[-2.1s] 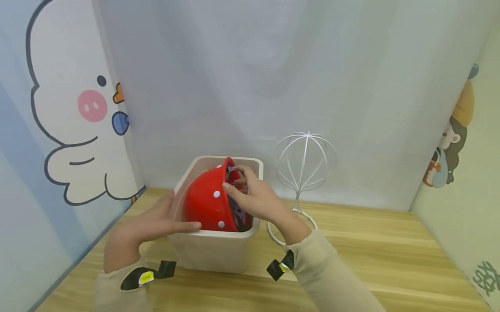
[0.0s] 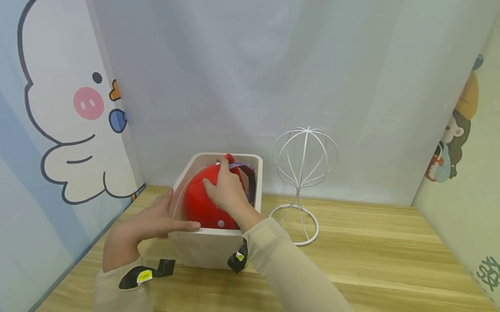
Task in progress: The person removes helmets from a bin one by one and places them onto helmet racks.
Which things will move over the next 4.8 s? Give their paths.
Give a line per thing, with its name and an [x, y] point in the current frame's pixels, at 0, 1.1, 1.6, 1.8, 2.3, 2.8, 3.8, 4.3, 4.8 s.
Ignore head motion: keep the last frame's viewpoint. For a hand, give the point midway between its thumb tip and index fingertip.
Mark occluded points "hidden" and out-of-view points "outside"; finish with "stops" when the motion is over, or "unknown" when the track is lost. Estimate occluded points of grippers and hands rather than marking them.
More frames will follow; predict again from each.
red hard hat: [213, 196] [222, 172] [225, 164] [235, 157] [280, 139] [310, 139] [303, 158] stops
right hand: [211, 169] [256, 151] [268, 148] [281, 145] [327, 138] [353, 140] [336, 149] stops

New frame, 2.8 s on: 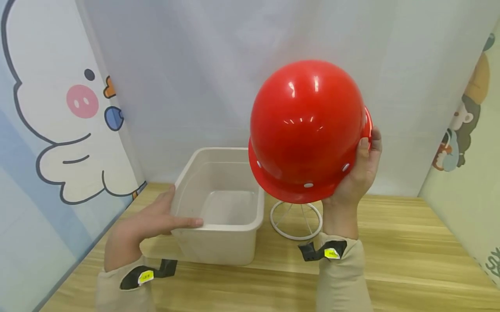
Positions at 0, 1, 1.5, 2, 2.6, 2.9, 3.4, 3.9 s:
red hard hat: [309, 132] [304, 151] stops
right hand: [355, 132] [338, 142] [340, 142] [340, 142] [340, 141] [342, 141] stops

